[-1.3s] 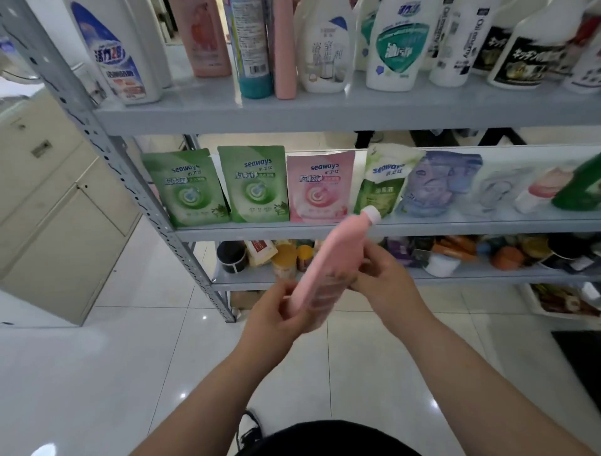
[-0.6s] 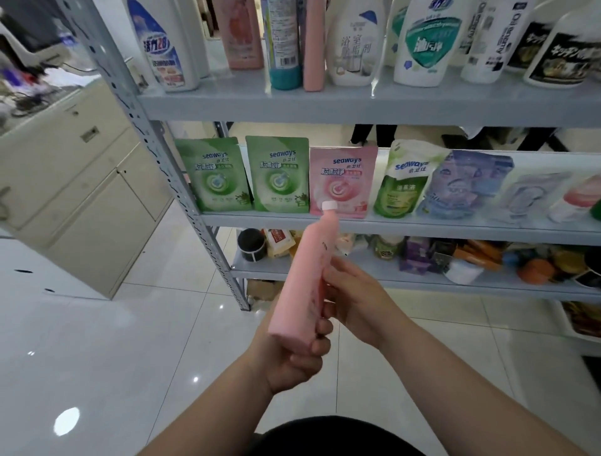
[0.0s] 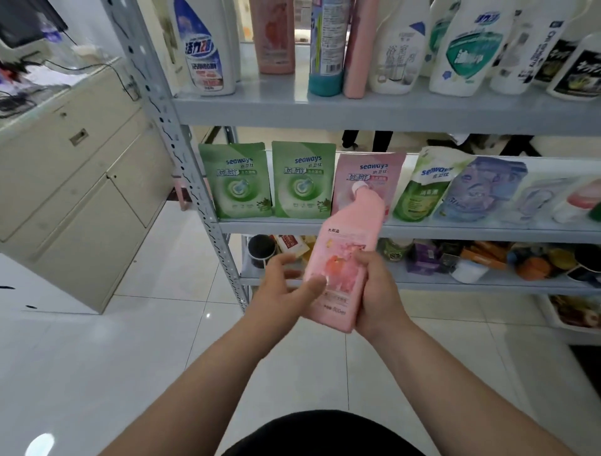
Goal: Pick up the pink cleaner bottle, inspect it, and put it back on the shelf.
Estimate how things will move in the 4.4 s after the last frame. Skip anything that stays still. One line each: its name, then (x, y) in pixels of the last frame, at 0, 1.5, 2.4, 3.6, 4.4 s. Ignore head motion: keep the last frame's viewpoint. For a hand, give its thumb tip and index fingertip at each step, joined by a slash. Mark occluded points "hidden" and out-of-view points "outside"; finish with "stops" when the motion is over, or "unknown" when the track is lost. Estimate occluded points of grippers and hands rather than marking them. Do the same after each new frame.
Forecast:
pink cleaner bottle: (344, 260) (228, 275) (286, 110) (279, 44) (267, 34)
pink cleaner bottle: (361, 45) (361, 45) (361, 45) (378, 23) (290, 1)
left hand: (320, 274)/(303, 258) (176, 322)/(187, 293) (271, 130)/(247, 95) (278, 56)/(252, 31) (256, 144)/(254, 112)
right hand: (343, 255)/(325, 250) (196, 184)/(206, 184) (283, 47)/(288, 51) (352, 63)/(378, 54) (291, 50)/(313, 2)

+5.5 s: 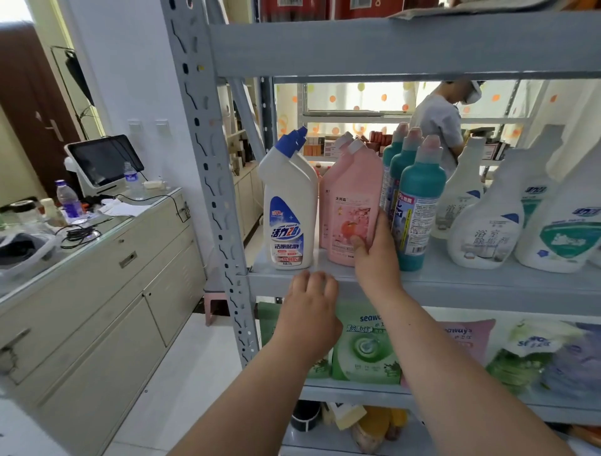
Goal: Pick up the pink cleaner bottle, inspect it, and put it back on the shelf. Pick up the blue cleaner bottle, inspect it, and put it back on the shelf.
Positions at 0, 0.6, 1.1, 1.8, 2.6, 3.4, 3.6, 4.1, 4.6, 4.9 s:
pink cleaner bottle: (355, 207) (342, 218) stops
teal cleaner bottle with pink cap: (418, 209) (418, 209) (420, 205) (505, 306) outside outside outside outside outside outside
left hand: (331, 314)/(327, 276) (331, 317)/(325, 283) (434, 253)/(385, 219) (496, 363)/(470, 304) outside outside outside outside outside outside
right hand: (352, 234)/(367, 207) (416, 303)/(411, 279) (463, 322)/(457, 283) (504, 318)/(465, 303) outside outside outside outside outside outside

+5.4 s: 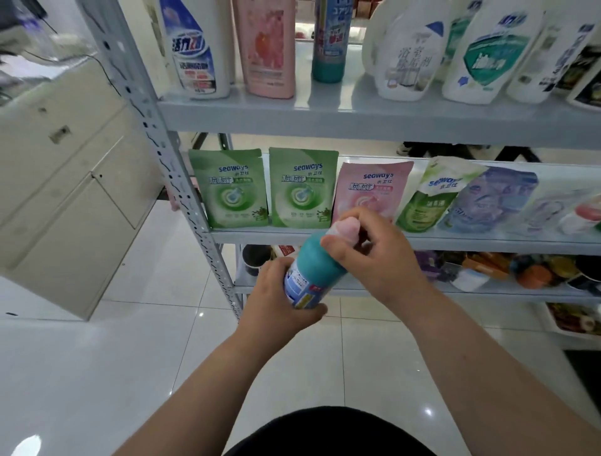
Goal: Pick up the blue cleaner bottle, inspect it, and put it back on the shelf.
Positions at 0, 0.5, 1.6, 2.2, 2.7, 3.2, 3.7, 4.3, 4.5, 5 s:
teal cleaner bottle with pink cap: (316, 268) (285, 284) (400, 25) (391, 14) (333, 14) (311, 32) stops
teal cleaner bottle with pink cap: (332, 38) (332, 38) outside (319, 12) (274, 76) (267, 97) (292, 223) (389, 306) (433, 323) (461, 360)
left hand: (327, 310)/(299, 266) (298, 332)/(296, 284) (337, 51)/(310, 18) (340, 77)/(310, 30) (296, 130)/(272, 88) (285, 149)/(268, 108) (277, 237)/(314, 245) (353, 287)/(405, 331) (425, 319)/(430, 339) (425, 347)/(503, 378)
right hand: (325, 238)/(337, 233) (293, 230)/(301, 229) (374, 66)/(387, 40) (357, 64)/(380, 31) (308, 55)/(338, 20) (306, 75)/(312, 54) (310, 205)/(296, 194) (399, 284)/(370, 270) (427, 306)/(407, 281) (462, 306)/(419, 313)

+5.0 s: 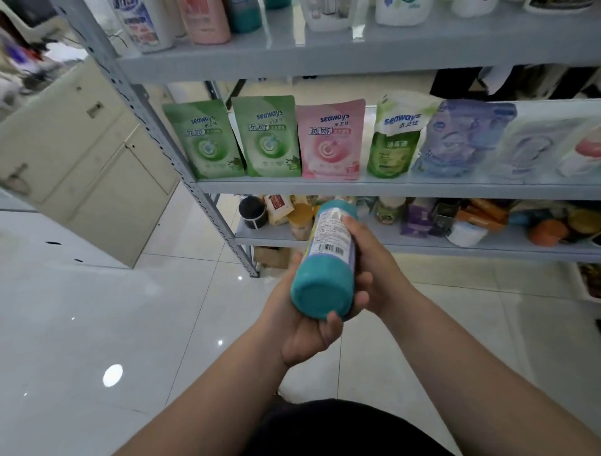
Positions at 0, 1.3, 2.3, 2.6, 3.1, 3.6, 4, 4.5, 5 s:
teal cleaner bottle with pink cap: (329, 259) (259, 194) (190, 210) (183, 208) (200, 149) outside outside outside outside
teal cleaner bottle with pink cap: (277, 5) (277, 5) (277, 5) (277, 5) (277, 5) (277, 5) outside outside outside
left hand: (300, 248)/(359, 272) (257, 233)/(257, 203) (179, 247)/(174, 213) (171, 245)/(170, 210) (172, 161)/(183, 133) outside outside outside outside
right hand: (340, 216)/(318, 229) (222, 182)/(246, 156) (160, 162)/(190, 169) (149, 160)/(177, 163) (168, 141)/(194, 105) outside outside outside outside

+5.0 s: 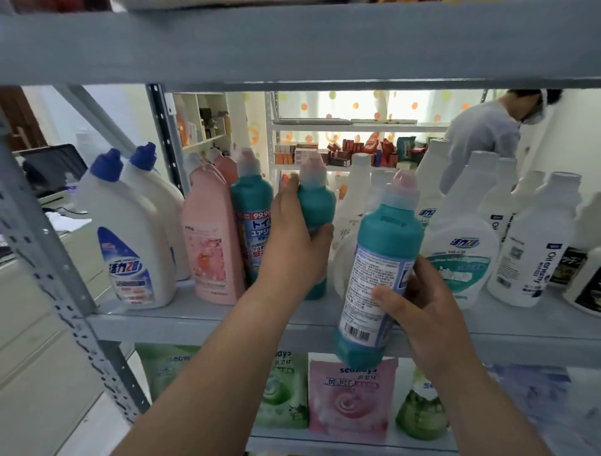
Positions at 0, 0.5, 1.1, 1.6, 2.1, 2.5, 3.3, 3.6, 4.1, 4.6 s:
teal cleaner bottle with pink cap: (253, 216) (253, 216) (253, 216) (253, 216) (266, 222) (285, 222) (285, 229) stops
teal cleaner bottle with pink cap: (379, 277) (304, 247) (307, 224) (299, 200) (286, 196) stops
teal cleaner bottle with pink cap: (313, 230) (206, 267) (197, 259) (196, 254) (196, 254) (207, 249) outside outside outside outside
left hand: (326, 224)/(297, 174) (206, 263)/(176, 203) (191, 252)/(158, 196) (195, 250)/(159, 200) (193, 249)/(162, 197) (216, 295)/(178, 243) outside outside outside outside
right hand: (372, 293)/(379, 252) (274, 263)/(310, 223) (282, 236)/(309, 205) (293, 229)/(316, 204) (252, 268)/(282, 252) (272, 275)/(302, 268) outside outside outside outside

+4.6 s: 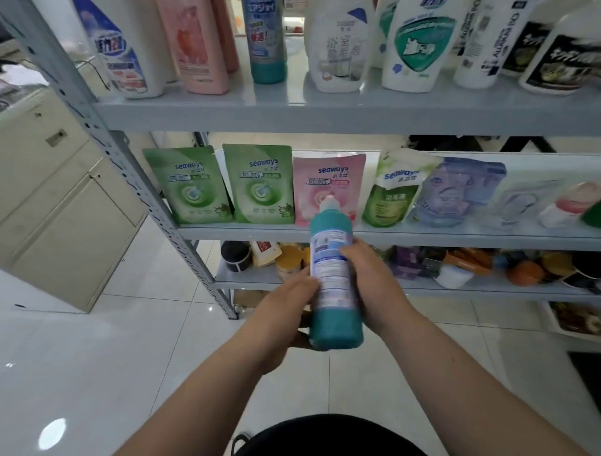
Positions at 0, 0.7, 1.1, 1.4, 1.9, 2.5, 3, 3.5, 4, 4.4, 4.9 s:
teal cleaner bottle with pink cap: (334, 275) (381, 260) (309, 280) (259, 277) (155, 345) (143, 264) (209, 151) outside (265, 10) (267, 11) (262, 8)
left hand: (318, 276)/(331, 270) (387, 323)/(358, 270) (322, 318)/(310, 262) (270, 315)/(247, 266) (171, 377)/(191, 328) (144, 253)/(163, 242) (206, 168)/(187, 129) (229, 139)/(226, 105) (232, 152)/(228, 104) (230, 153)/(228, 105) (235, 151)/(222, 90)
right hand: (334, 248)/(326, 246) (379, 248)/(378, 221) (307, 278)/(301, 235) (257, 236)/(285, 242) (152, 268)/(186, 276) (130, 287)/(147, 239) (194, 200)/(224, 144) (233, 54)/(274, 3) (245, 61)/(284, 15) (244, 66)/(277, 43) (241, 61)/(277, 58)

